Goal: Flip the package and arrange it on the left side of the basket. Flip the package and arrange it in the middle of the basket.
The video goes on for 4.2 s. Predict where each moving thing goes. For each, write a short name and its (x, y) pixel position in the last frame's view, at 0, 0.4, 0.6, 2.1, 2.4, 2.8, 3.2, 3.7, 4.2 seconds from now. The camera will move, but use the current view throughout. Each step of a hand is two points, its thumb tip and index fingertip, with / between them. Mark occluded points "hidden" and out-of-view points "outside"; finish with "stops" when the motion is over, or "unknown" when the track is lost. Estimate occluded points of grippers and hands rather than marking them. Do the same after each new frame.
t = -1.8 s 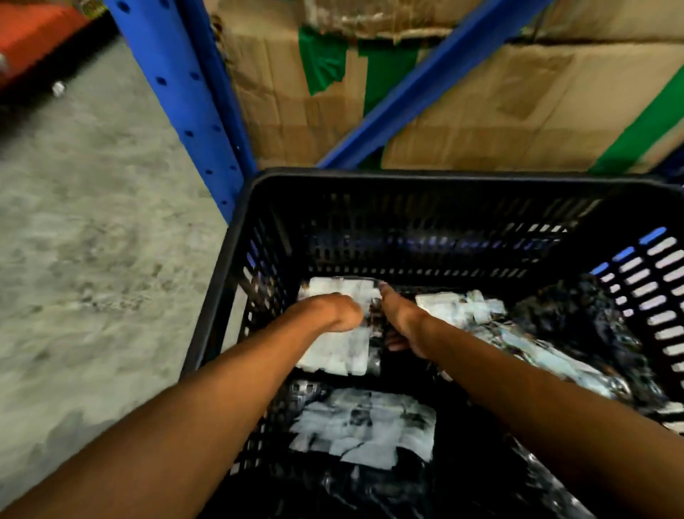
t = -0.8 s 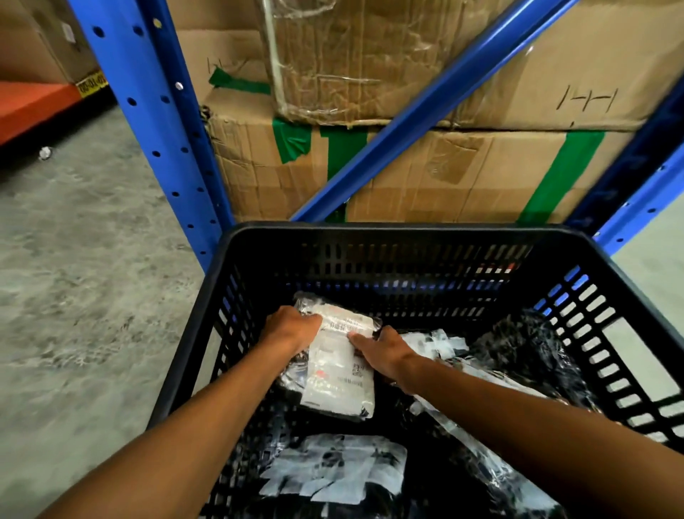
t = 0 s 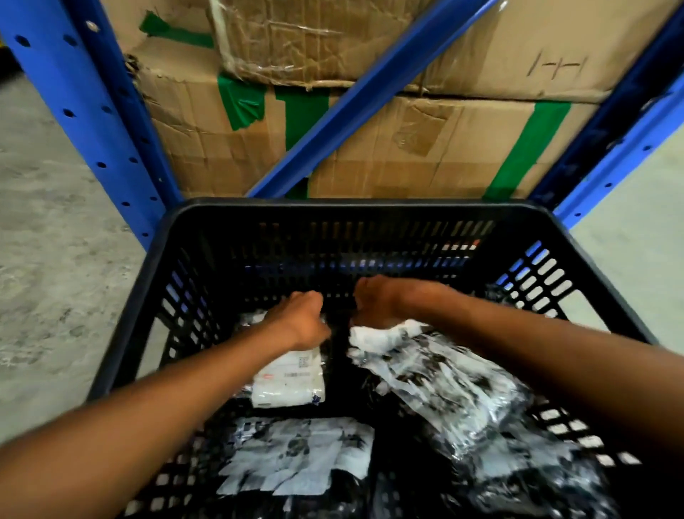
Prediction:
black plastic-wrapped package with white label: (283, 366) (282, 415) (282, 415) (282, 415) (282, 415) (282, 415) hidden hidden hidden
black plastic-wrapped package with white label: (444, 385) (454, 396) (424, 410) (339, 340) (302, 342) (279, 345) (279, 350) (278, 351) (280, 356)
large black wrapped package with white label: (294, 465) (294, 465) (294, 465) (294, 465) (294, 465) (294, 465) (294, 465) (294, 465) (281, 497)
left hand: (327, 327)/(322, 312) (414, 368)/(409, 377) (416, 342)/(400, 348) (330, 322)/(290, 325) (279, 330)/(259, 326) (265, 339)/(240, 322) (268, 341)/(242, 320) (274, 361)/(247, 333) (246, 473)/(280, 439)
right hand: (354, 314)/(365, 317) (448, 356)/(470, 356) (439, 343)/(456, 350) (356, 315)/(387, 279) (320, 324)/(345, 288) (294, 346)/(326, 285) (296, 355)/(326, 297) (299, 361)/(320, 297) outside/(289, 456)

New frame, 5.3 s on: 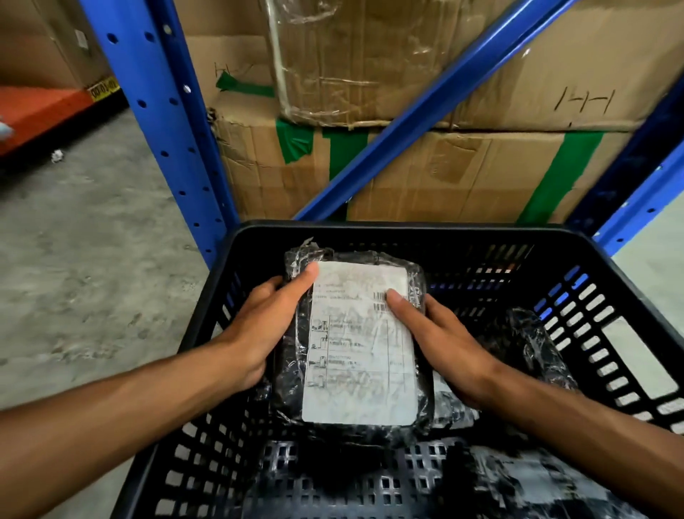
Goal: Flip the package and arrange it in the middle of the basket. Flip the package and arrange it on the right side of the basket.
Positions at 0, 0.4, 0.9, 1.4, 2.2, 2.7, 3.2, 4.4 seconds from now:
large black wrapped package with white label: (355, 342) (321, 334) (318, 341) (312, 336) stops
black plastic-wrapped package with white label: (451, 405) (451, 405) (451, 405) (436, 373) (435, 351) (508, 337) (516, 326) (440, 365)
left hand: (320, 265)/(330, 281) (295, 296)/(279, 295) (333, 319)/(320, 278) (422, 376)/(416, 362) (470, 384)/(413, 354) (442, 327)/(453, 338) (447, 312)/(445, 278) (412, 389)/(404, 354)
right hand: (386, 295)/(375, 294) (351, 281)/(353, 304) (379, 301)/(388, 324) (445, 344)/(454, 354) (450, 289)/(440, 333) (478, 286)/(465, 323) (489, 268)/(482, 287) (457, 381)/(452, 371)

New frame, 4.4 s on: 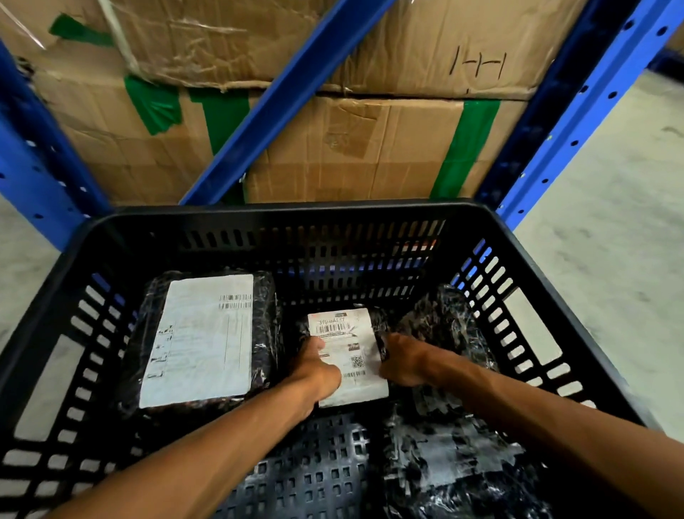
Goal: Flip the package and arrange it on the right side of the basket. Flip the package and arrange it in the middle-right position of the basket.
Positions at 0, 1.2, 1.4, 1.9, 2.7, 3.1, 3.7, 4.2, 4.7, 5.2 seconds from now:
black plastic-wrapped package with white label: (344, 356) (343, 397) (343, 397) (343, 397) (343, 397) hidden hidden hidden hidden hidden
black plastic-wrapped package with white label: (447, 340) (387, 328) (359, 322) (397, 334) (350, 339) (348, 341) (358, 395) stops
black plastic-wrapped package with white label: (460, 460) (460, 460) (460, 460) (460, 460) (460, 460) (460, 460) (437, 411) (360, 310) (362, 325) (354, 326)
left hand: (331, 379)/(326, 342) (371, 325)/(349, 298) (341, 307)/(342, 278) (355, 296)/(330, 296) (323, 360)/(319, 310) (367, 402)/(393, 353) (415, 415)/(404, 363) (316, 239)/(325, 255) (339, 325)/(305, 279) (320, 333)/(319, 293)
right hand: (378, 365)/(375, 354) (423, 280)/(424, 295) (380, 287)/(397, 236) (413, 297)/(419, 305) (377, 347)/(389, 348) (426, 426)/(422, 397) (458, 426)/(451, 387) (399, 292)/(403, 282) (369, 298)/(371, 307) (362, 298)/(375, 311)

